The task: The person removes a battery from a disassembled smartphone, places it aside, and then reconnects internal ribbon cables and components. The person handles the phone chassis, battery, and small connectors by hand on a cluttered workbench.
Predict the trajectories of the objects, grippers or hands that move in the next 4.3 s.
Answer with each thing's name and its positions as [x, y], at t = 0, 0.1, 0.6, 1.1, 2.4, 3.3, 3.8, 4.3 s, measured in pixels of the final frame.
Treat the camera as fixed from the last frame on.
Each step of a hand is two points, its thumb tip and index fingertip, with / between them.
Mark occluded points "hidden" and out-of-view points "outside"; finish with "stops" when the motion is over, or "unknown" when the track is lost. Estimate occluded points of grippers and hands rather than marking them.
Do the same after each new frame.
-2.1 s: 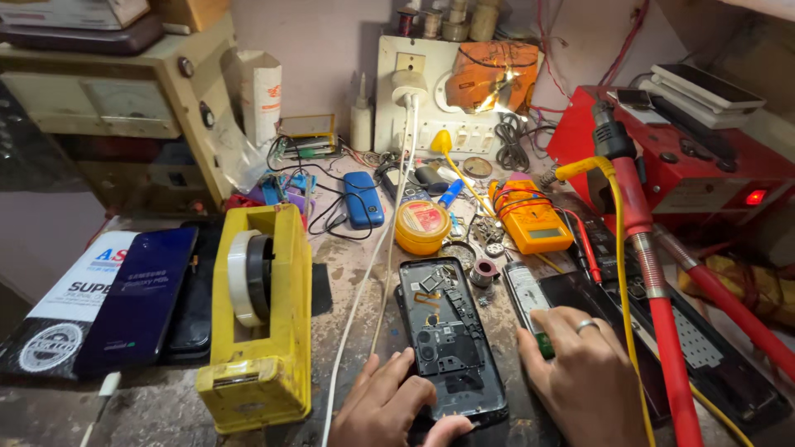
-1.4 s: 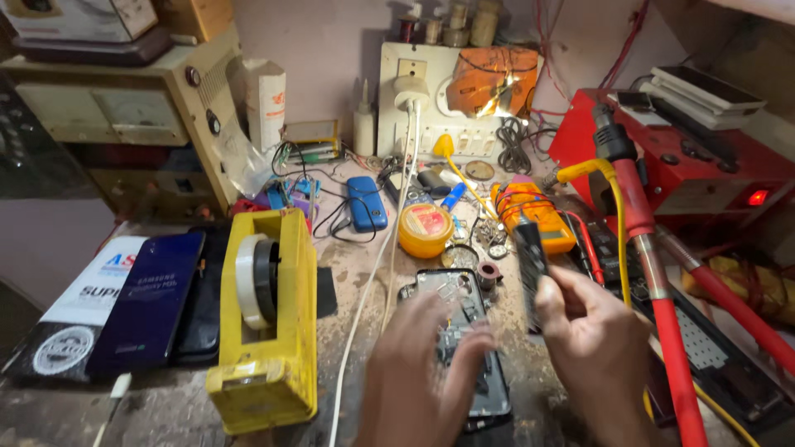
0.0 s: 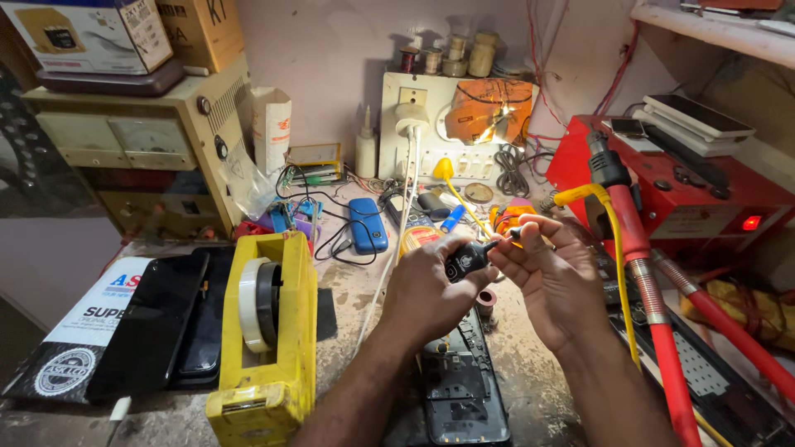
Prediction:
glue tube with black nozzle: [465, 260] [465, 260] [465, 262] [466, 262] [469, 263] [483, 263] [520, 282] [526, 326]
left hand: [496, 276]/[473, 246] [498, 278]/[470, 245] [496, 278]/[471, 248] [496, 278]/[471, 248] [500, 277]/[476, 250] [496, 282]/[485, 248] [514, 304]/[537, 251] [447, 353]/[436, 337]
right hand: [533, 228]/[525, 222] [531, 229]/[522, 224] [528, 232]/[521, 224] [523, 234]/[521, 224] [523, 238]/[528, 216] [511, 254]/[511, 266] [549, 284]/[549, 280] [541, 368]/[561, 373]

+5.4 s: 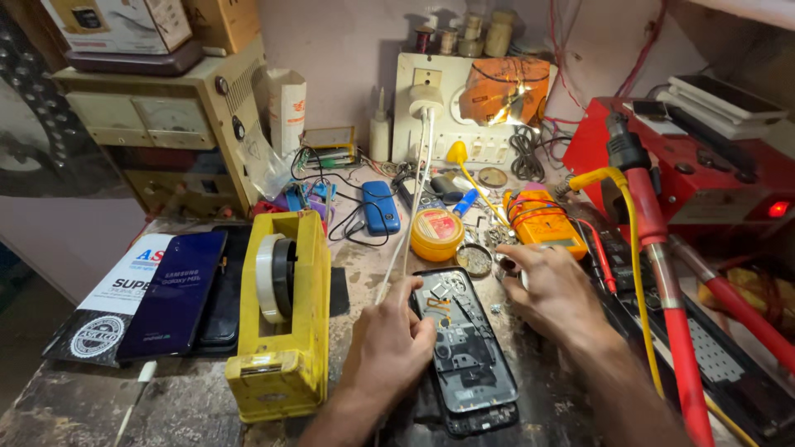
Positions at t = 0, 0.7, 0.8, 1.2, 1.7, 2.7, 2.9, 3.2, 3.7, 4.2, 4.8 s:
phone back cover: [465, 339] [457, 344] [458, 344] [462, 343] [464, 355] [464, 355] [464, 355] [463, 349] [470, 332] [519, 316] [496, 298]
black plastic motherboard cover: [462, 349] [462, 349] [462, 349] [462, 349] [451, 343] [438, 317] [415, 299] [396, 285] [399, 303] [406, 340] [384, 330]
small orange ribbon cable with sensor: [440, 308] [440, 308] [440, 308] [440, 308] [456, 305] [488, 299] [500, 299] [499, 308] [497, 325] [550, 314] [499, 315]
left hand: [430, 318]/[419, 280] [429, 327]/[415, 286] [429, 324]/[418, 288] [455, 345]/[429, 320] [465, 368]/[431, 328] [419, 302]/[425, 300] [393, 289]/[394, 277] [381, 288]/[380, 270] [381, 303]/[384, 277] [388, 331]/[384, 311] [455, 382]/[439, 339]
right hand: [504, 276]/[501, 247] [464, 305]/[470, 297] [474, 292]/[479, 289] [480, 310]/[489, 296] [447, 315]/[453, 307] [490, 286]/[492, 294] [500, 296]/[503, 292] [487, 329]/[496, 313] [455, 369]/[511, 296] [515, 365]/[560, 295] [490, 318]/[533, 268]

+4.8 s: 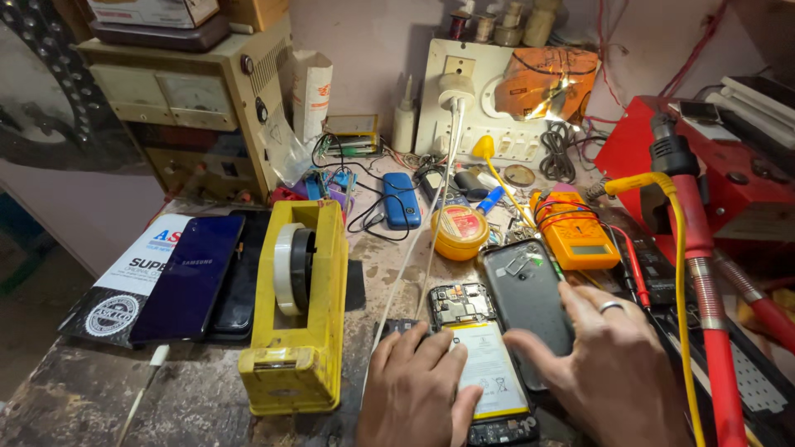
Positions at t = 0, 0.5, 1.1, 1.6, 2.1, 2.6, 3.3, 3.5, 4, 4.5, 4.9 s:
phone back cover: [528, 308] [511, 304] stops
small orange ribbon cable with sensor: [526, 323] [480, 321] [462, 320] [450, 323] stops
left hand: [476, 391]/[460, 344] [435, 295]/[437, 275] [423, 309]/[436, 292] [410, 327]/[432, 303] [408, 323]/[429, 302] [412, 325]/[432, 304] [422, 327]/[439, 317] [425, 329]/[440, 322] [420, 330]/[437, 314] [480, 408]/[450, 345] [485, 413]/[443, 341]
right hand: [517, 327]/[567, 276] [474, 309]/[462, 300] [463, 314]/[454, 303] [455, 309]/[454, 298] [454, 309]/[453, 296] [454, 307]/[452, 295] [453, 310]/[450, 289] [456, 309]/[449, 288] [445, 322]/[447, 312] [447, 322]/[436, 310] [453, 334]/[433, 318]

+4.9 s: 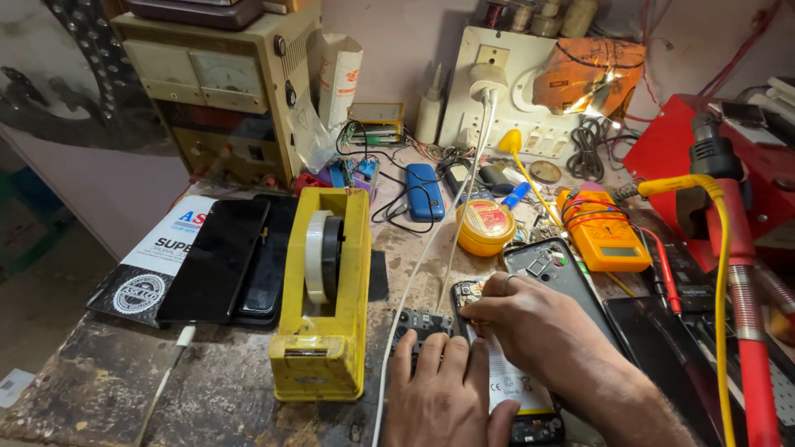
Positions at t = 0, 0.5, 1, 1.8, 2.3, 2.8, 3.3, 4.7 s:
left hand: [515, 411]/[473, 336] [515, 413]/[473, 332] [513, 409]/[472, 330] [512, 409]/[471, 332] [511, 407]/[470, 329] [511, 406]/[468, 330] [510, 408]/[469, 331] [456, 327]/[462, 311]
right hand: [484, 329]/[465, 312] [498, 319]/[464, 311] [500, 316]/[468, 309] [502, 313]/[468, 309] [504, 317]/[467, 311] [501, 311]/[468, 307] [498, 311]/[463, 306] [499, 317]/[492, 293]

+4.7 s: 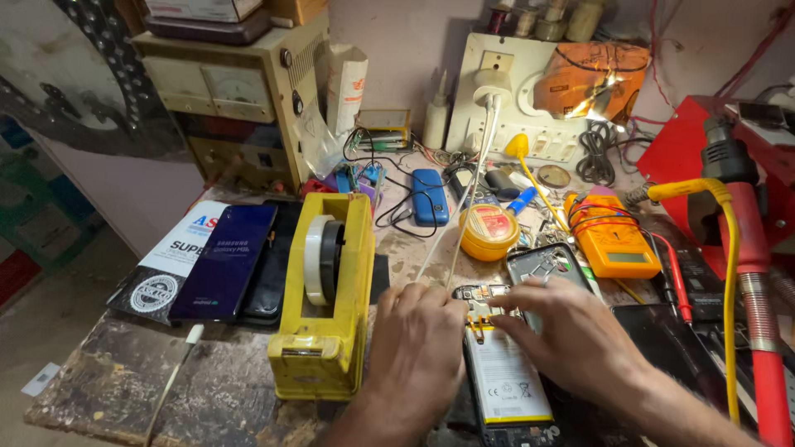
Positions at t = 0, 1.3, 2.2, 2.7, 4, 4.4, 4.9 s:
open smartphone chassis with battery: [502, 368] [511, 309] [524, 318] [530, 321] [530, 319] [532, 320] [533, 326]
small orange ribbon cable with sensor: [479, 327] [500, 277] [509, 290] [512, 295] [513, 297] stops
left hand: [455, 330]/[461, 315] [488, 259]/[503, 263] [491, 269]/[502, 271] [492, 277]/[500, 279] [495, 282]/[505, 283] [496, 281]/[507, 289] [494, 286]/[506, 290]
right hand: [499, 321]/[492, 298] [491, 349]/[556, 299] [502, 270]/[544, 222] [508, 277]/[547, 228] [509, 276]/[547, 226] [509, 275]/[546, 224] [515, 282]/[548, 230]

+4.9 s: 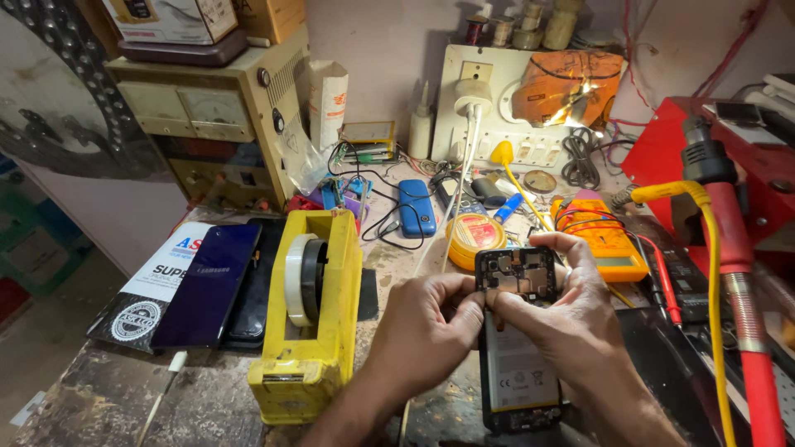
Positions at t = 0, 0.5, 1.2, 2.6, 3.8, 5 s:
black plastic motherboard cover: hidden hidden hidden hidden [522, 297] [503, 302]
open smartphone chassis with battery: [519, 341] [515, 345] [515, 343] [473, 274] [493, 380] [493, 368]
small orange ribbon cable with sensor: [499, 318] [498, 310] [508, 303] [445, 230] [476, 327] [487, 326]
left hand: [477, 303]/[490, 306] [485, 291]/[489, 305] [497, 309]/[500, 287] [429, 230]/[440, 215] [502, 332]/[498, 314] [465, 302]/[468, 283]
right hand: [499, 297]/[531, 242] [542, 296]/[531, 245] [542, 304]/[540, 242] [441, 339]/[433, 322] [557, 294]/[557, 275] [529, 307]/[533, 289]

